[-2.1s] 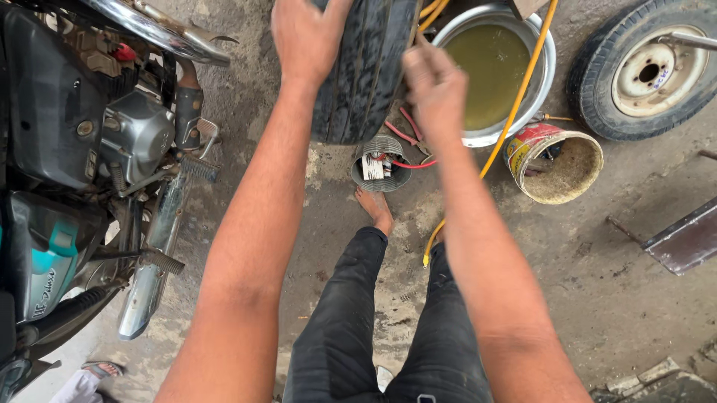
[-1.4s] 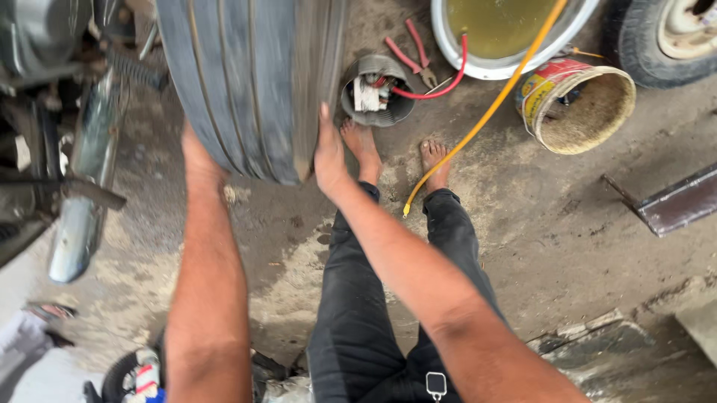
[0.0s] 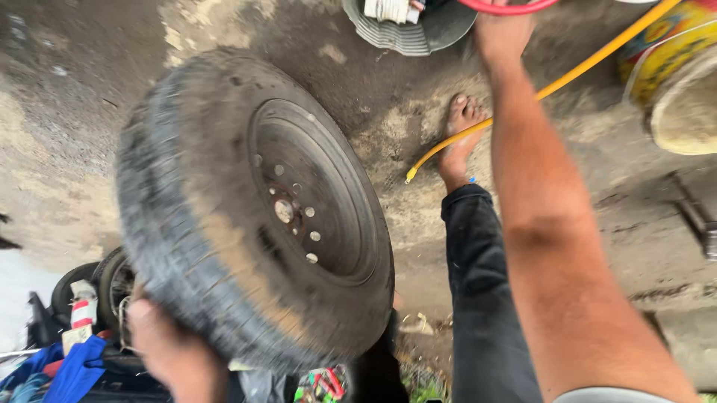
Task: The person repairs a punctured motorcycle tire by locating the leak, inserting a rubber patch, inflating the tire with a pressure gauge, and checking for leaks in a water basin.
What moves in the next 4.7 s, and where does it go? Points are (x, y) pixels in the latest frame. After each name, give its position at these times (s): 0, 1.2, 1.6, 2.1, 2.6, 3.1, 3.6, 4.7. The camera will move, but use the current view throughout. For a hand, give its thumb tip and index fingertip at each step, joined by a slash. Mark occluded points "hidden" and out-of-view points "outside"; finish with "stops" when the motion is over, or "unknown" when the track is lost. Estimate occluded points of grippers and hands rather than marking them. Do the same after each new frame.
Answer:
black tire on dark steel rim: (258, 213) (205, 337) (203, 318) (195, 325) (207, 321) (198, 341) (196, 335) (202, 284)
red-handled pliers: hidden (365, 372) (320, 356) (334, 343) (338, 334) (374, 311) (409, 237) (426, 70)
left hand: (142, 297)/(148, 268) (188, 347)/(174, 317) (210, 331)/(185, 308) (228, 362)/(184, 323) (246, 352)/(182, 326) (208, 378)/(177, 329) (196, 375)/(166, 325) (212, 356)/(154, 334)
right hand: outside/(496, 2) outside/(350, 397) outside/(330, 398) (333, 388)/(341, 360) (340, 377)/(351, 360) (371, 330)/(373, 326) (408, 264)/(417, 265) (532, 33)/(529, 57)

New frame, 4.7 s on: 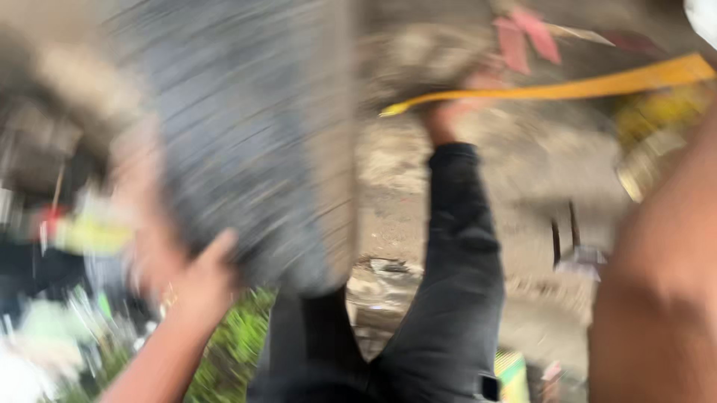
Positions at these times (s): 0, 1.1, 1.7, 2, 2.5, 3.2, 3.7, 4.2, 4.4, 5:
black tire on dark steel rim: (247, 134) (302, 146) (303, 147) (303, 148) (303, 150) (307, 157) (306, 160) (306, 159) (308, 161) (287, 151)
left hand: (237, 223)/(157, 170) (194, 197)/(149, 179) (195, 198)/(149, 179) (194, 199)/(149, 178) (192, 200)/(151, 180) (197, 205)/(156, 183) (196, 207)/(156, 187) (200, 207)/(156, 186) (203, 208)/(159, 184) (156, 257)/(144, 210)
right hand: (631, 48)/(615, 68) (211, 289)/(218, 255) (242, 260)/(254, 243) (243, 256)/(255, 241) (248, 254)/(259, 241) (260, 247)/(269, 232) (261, 247)/(272, 235) (267, 242)/(277, 230) (272, 238)/(280, 230) (289, 296)/(330, 256)

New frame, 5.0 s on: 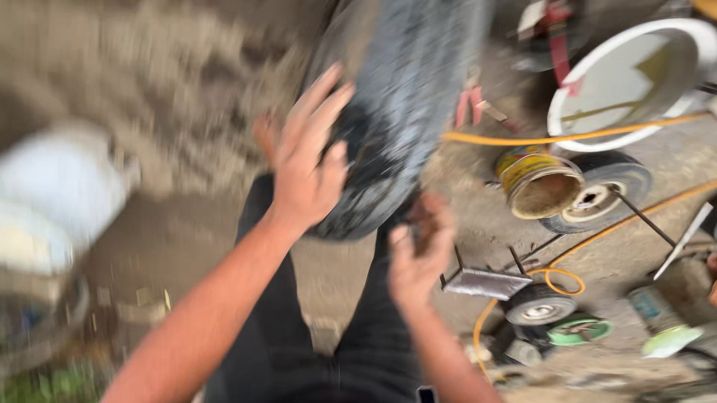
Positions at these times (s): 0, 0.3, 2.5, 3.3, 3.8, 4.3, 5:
black tire on dark steel rim: (392, 101) (423, 79) outside stops
yellow and red paint bucket: (539, 181) (539, 181) (539, 181) (550, 199) outside hidden hidden
gray pail with red-hosed gauge: (551, 34) (551, 34) (551, 34) (467, 46) (270, 37) hidden hidden
screwdriver with dark red handle: (501, 118) (501, 118) (501, 118) (501, 118) (501, 118) (501, 118) (513, 90)
left hand: (339, 140)/(344, 89) (398, 107)/(415, 41) (482, 83)/(480, 70) (431, 54)/(416, 44) (269, 82)/(274, 86) outside (479, 89)/(494, 84)
right hand: (396, 226)/(433, 195) (333, 250)/(386, 207) (474, 175)/(477, 181) (506, 212)/(518, 216) (485, 53)/(487, 40) (444, 186)/(450, 183) (464, 164)/(469, 161)

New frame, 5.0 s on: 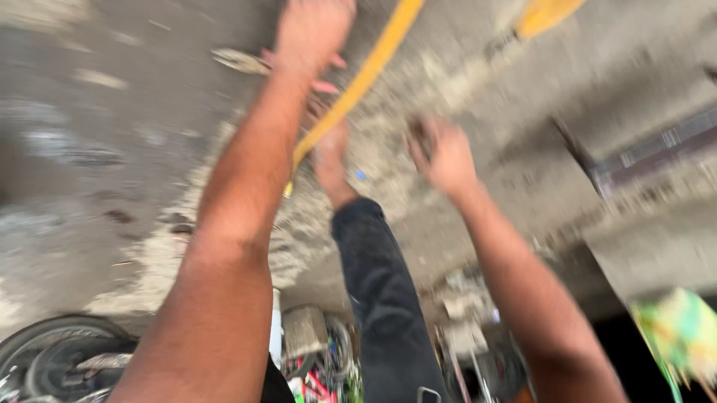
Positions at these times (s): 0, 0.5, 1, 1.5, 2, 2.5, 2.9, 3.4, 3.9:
red-handled pliers: (269, 65) (269, 65) (275, 77) (348, 205) (413, 254) (390, 202) (440, 256) (471, 331) (484, 274)
screwdriver with dark red handle: (339, 44) outside (291, 90) (360, 193) (415, 275) (403, 202) (443, 316) (467, 384) (437, 392)
left hand: (339, 36)/(345, 8) (311, 23)/outside (258, 81)/(259, 65) (332, 219)/(320, 211) (267, 2)/outside (285, 200)/(282, 194) (302, 181)/(297, 170) (486, 186)/(499, 169) (205, 348)/(188, 340)
right hand: (413, 143)/(418, 130) (423, 213)/(426, 207) (400, 244)/(402, 238) (368, 242)/(363, 226) (403, 247)/(404, 246) (387, 196)/(377, 190) (442, 258)/(428, 267) (474, 338)/(466, 335) (466, 294)/(520, 268)

